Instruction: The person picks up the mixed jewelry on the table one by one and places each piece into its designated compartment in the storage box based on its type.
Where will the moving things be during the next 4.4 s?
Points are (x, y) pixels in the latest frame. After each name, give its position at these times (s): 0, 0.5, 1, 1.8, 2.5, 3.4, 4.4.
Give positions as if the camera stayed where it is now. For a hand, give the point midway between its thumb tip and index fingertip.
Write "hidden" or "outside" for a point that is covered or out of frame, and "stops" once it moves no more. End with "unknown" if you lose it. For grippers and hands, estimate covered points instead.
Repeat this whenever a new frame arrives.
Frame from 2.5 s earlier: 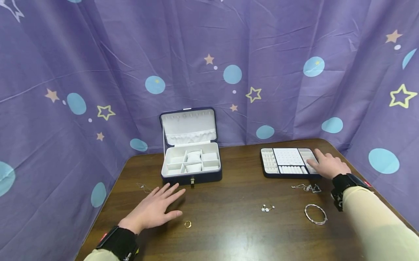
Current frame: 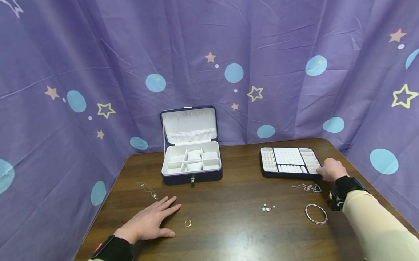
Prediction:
navy jewelry tray with white compartments: (290, 162) (286, 159) (276, 166) (254, 190) (235, 215) (230, 226) (230, 225)
right hand: (319, 173) (316, 171) (307, 178) (287, 197) (271, 216) (266, 226) (266, 225)

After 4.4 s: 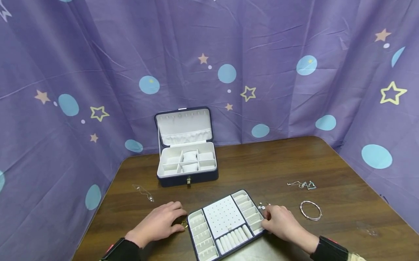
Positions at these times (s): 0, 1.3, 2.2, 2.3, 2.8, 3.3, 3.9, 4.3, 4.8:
navy jewelry tray with white compartments: (227, 225) (225, 225) (221, 223) (222, 223) (219, 220) stops
gold ring: (185, 224) hidden (198, 206) (199, 207) (206, 210) (214, 213) (220, 217) (224, 217) (228, 221)
left hand: (181, 222) (173, 217) (192, 208) (193, 208) (199, 210) (208, 213) (213, 216) (217, 216) (223, 221)
right hand: (262, 223) (257, 222) (251, 222) (250, 221) stops

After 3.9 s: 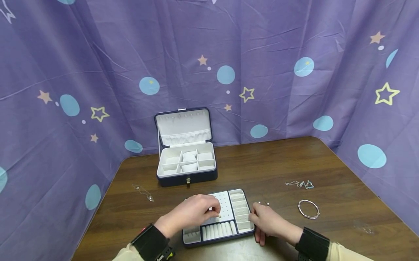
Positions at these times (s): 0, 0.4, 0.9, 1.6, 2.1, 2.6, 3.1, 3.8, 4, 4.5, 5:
navy jewelry tray with white compartments: (217, 217) (218, 217) (218, 217) (217, 217) (218, 217) (218, 217) (218, 217) (218, 216) (218, 216) (219, 214) (219, 209)
gold ring: (219, 215) (223, 216) (227, 220) (229, 224) (230, 225) hidden hidden hidden hidden hidden hidden
left hand: (212, 214) (216, 215) (222, 220) (224, 224) stops

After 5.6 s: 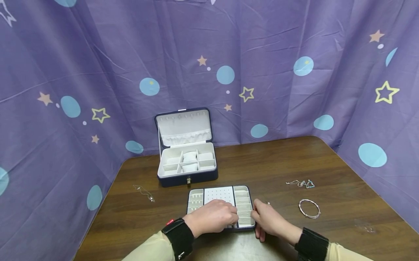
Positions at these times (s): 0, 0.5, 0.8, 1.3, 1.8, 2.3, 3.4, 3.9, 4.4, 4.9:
left hand: (226, 223) (223, 219) (213, 208) (188, 196) (183, 199) stops
right hand: (247, 216) (248, 216) (247, 216) (247, 217) (255, 202) (258, 205) (259, 207) (261, 201) (263, 203) (265, 205)

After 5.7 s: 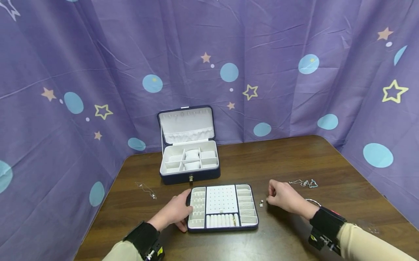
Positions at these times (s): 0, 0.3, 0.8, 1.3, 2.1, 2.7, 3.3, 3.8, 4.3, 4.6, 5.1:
small stud earring: (266, 201) (264, 199) (264, 193) (259, 191) (252, 191) (249, 191) (245, 194) (242, 196) (240, 198) (240, 199) (238, 201)
right hand: (267, 197) (264, 195) (263, 193) (256, 192) (250, 192) (246, 192) (243, 195) (239, 197) (237, 199) stops

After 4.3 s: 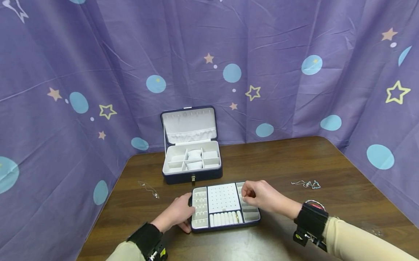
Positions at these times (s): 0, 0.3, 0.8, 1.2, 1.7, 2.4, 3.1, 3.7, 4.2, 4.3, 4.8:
small stud earring: (242, 198) (242, 199) (240, 201) (240, 202) (239, 204) stops
right hand: (239, 199) (239, 200) (238, 202) (237, 203) (236, 205) (235, 204) stops

